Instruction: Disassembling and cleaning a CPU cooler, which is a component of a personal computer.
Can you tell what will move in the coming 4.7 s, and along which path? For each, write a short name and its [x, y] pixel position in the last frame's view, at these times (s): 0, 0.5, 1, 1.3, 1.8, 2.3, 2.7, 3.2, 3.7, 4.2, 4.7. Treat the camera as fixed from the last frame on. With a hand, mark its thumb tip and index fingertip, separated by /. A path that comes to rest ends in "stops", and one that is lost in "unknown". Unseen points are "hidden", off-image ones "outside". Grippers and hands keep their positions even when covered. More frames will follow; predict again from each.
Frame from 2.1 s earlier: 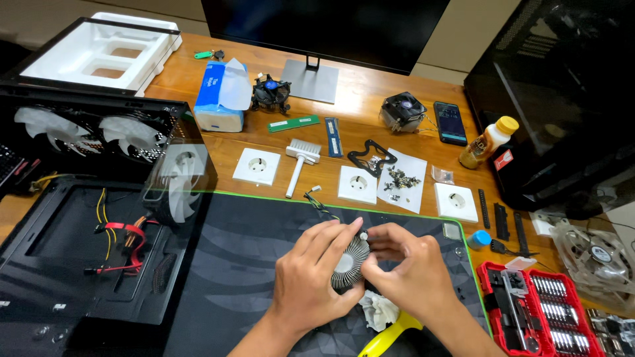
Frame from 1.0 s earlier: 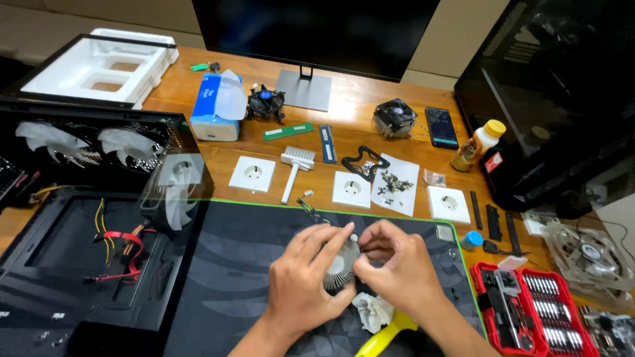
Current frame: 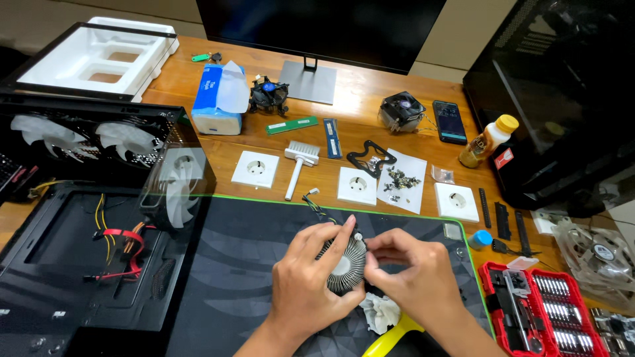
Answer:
round CPU cooler with finned aluminium heatsink: [342, 264] [342, 263] [342, 264] [340, 259] [328, 247] [352, 228] [359, 222] [368, 230] [363, 250] [350, 267] [347, 267]
left hand: [356, 276]/[354, 220] [353, 272]/[349, 221] [354, 273]/[351, 223] [363, 273]/[343, 212] [327, 229]/[315, 205] [342, 246]/[320, 203] [338, 264]/[328, 206] [360, 281]/[354, 214] [355, 282]/[356, 222] [365, 304]/[371, 231] [361, 300]/[368, 230]
right hand: [370, 261]/[367, 250] [373, 260]/[374, 257] [370, 259]/[373, 259] [372, 250]/[371, 243] [344, 279]/[342, 232] [354, 258]/[370, 211] [373, 252]/[382, 200] [388, 257]/[383, 200] [389, 261]/[371, 218] [375, 279]/[355, 235] [369, 279]/[351, 237]

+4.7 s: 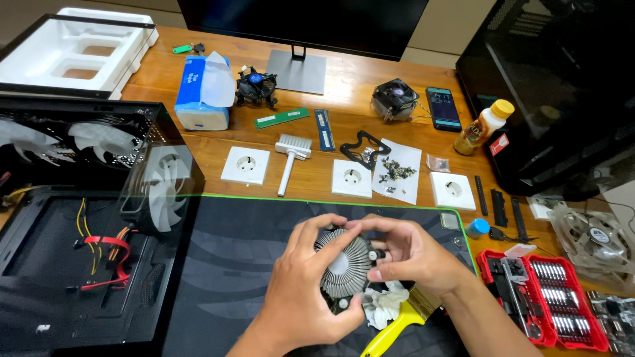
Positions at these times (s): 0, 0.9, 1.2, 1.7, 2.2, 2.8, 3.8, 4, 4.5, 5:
round CPU cooler with finned aluminium heatsink: [342, 264] [322, 251] [322, 252] [323, 254] [321, 250] [320, 250] [323, 250] [323, 251] [321, 256] [321, 257]
left hand: [358, 297]/[363, 225] [339, 268]/[330, 226] [341, 269]/[332, 227] [343, 275]/[334, 230] [345, 262]/[329, 229] [344, 269]/[330, 236] [340, 263]/[331, 227] [334, 271]/[333, 228] [340, 288]/[336, 220] [343, 283]/[336, 210]
right hand: [365, 274]/[345, 231] [348, 259]/[349, 226] [346, 262]/[342, 220] [346, 260]/[340, 227] [343, 250]/[334, 229] [337, 247]/[349, 224] [354, 258]/[347, 251] [355, 257]/[346, 250] [350, 253]/[343, 249] [339, 250]/[340, 244]

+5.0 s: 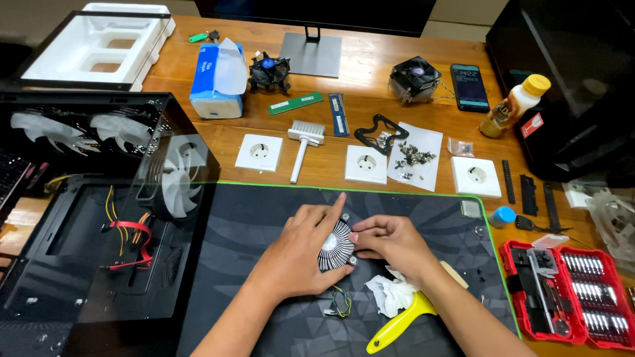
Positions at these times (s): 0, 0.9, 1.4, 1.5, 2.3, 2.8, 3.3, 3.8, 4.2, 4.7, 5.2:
round CPU cooler with finned aluminium heatsink: [330, 244] [329, 245] [329, 243] [329, 243] [329, 243] [328, 244] [322, 238] [321, 234] [321, 226] [339, 236] [344, 238]
left hand: [351, 270]/[344, 196] [349, 268]/[339, 196] [343, 276]/[339, 199] [340, 278]/[339, 196] [347, 268]/[337, 193] [347, 268]/[337, 193] [340, 265]/[327, 187] [340, 258]/[317, 181] [329, 227]/[305, 174] [341, 225]/[324, 192] [348, 239]/[330, 189]
right hand: [350, 237]/[351, 231] [353, 237]/[370, 233] [355, 239]/[365, 233] [354, 239]/[364, 230] [352, 232]/[376, 232] [351, 235]/[369, 234] [352, 241]/[348, 228] [352, 239]/[347, 215] [333, 272]/[338, 206] [323, 265]/[346, 202] [331, 268]/[341, 207]

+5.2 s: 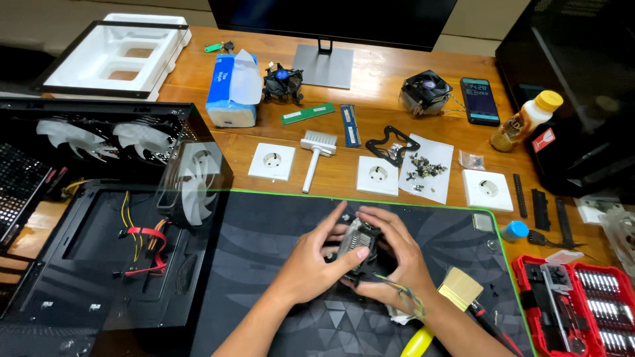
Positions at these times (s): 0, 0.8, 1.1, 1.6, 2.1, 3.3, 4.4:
round CPU cooler with finned aluminium heatsink: [358, 248] [359, 248] [358, 249] [362, 246] [370, 236] [369, 248] [339, 231]
left hand: [363, 249]/[344, 199] [362, 243]/[338, 201] [363, 245]/[337, 201] [356, 237]/[350, 206] [371, 265]/[363, 206] [373, 284]/[373, 216] [357, 249]/[330, 187]
right hand: [346, 278]/[356, 217] [355, 280]/[362, 222] [355, 282]/[363, 223] [352, 279]/[367, 219] [369, 267]/[380, 202] [384, 271]/[379, 215] [357, 250]/[356, 221]

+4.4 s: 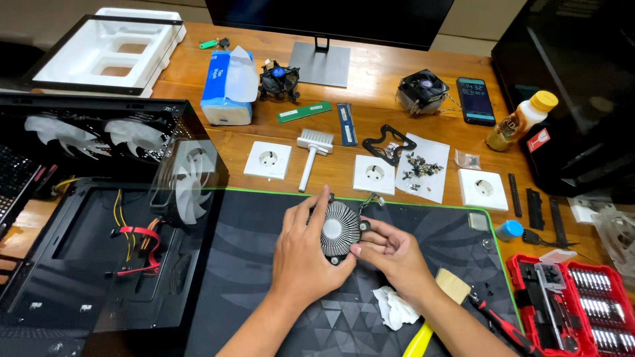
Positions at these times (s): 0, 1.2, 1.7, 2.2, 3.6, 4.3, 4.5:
round CPU cooler with finned aluminium heatsink: [336, 230] [336, 233] [334, 231] [338, 231] [354, 229] stops
left hand: [354, 248]/[327, 186] [354, 253]/[336, 197] [352, 249]/[334, 196] [356, 249]/[333, 194] [324, 219]/[312, 185] [330, 222]/[336, 208] [329, 223]/[340, 210]
right hand: [354, 250]/[353, 220] [355, 249]/[351, 221] [358, 247]/[356, 223] [364, 240]/[357, 236] [384, 240]/[370, 217] [344, 275]/[353, 209] [342, 263]/[352, 204]

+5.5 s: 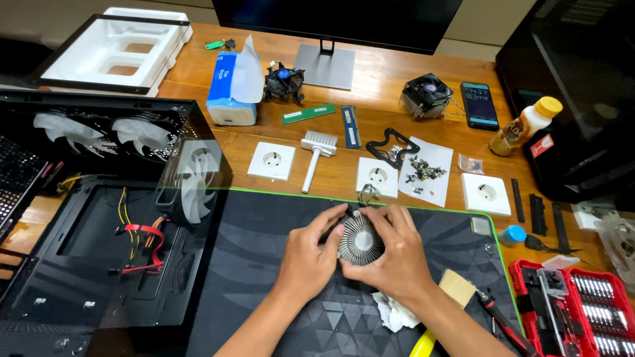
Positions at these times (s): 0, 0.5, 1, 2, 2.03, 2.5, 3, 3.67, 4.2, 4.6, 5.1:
left hand: [340, 228]/[346, 207] [337, 228]/[336, 197] [338, 229]/[344, 199] [339, 229]/[333, 193] [340, 228]/[334, 193] [350, 236]/[339, 191] [377, 284]/[357, 199] [365, 284]/[363, 206] [367, 295]/[355, 197] [344, 232]/[345, 199] [345, 234]/[355, 211]
right hand: [345, 257]/[360, 210] [340, 260]/[358, 210] [342, 256]/[360, 213] [344, 257]/[361, 214] [345, 258]/[362, 213] [358, 263]/[370, 205] [351, 271]/[362, 218] [353, 275]/[365, 220] [351, 276]/[363, 220] [345, 273]/[364, 216] [348, 268]/[367, 220]

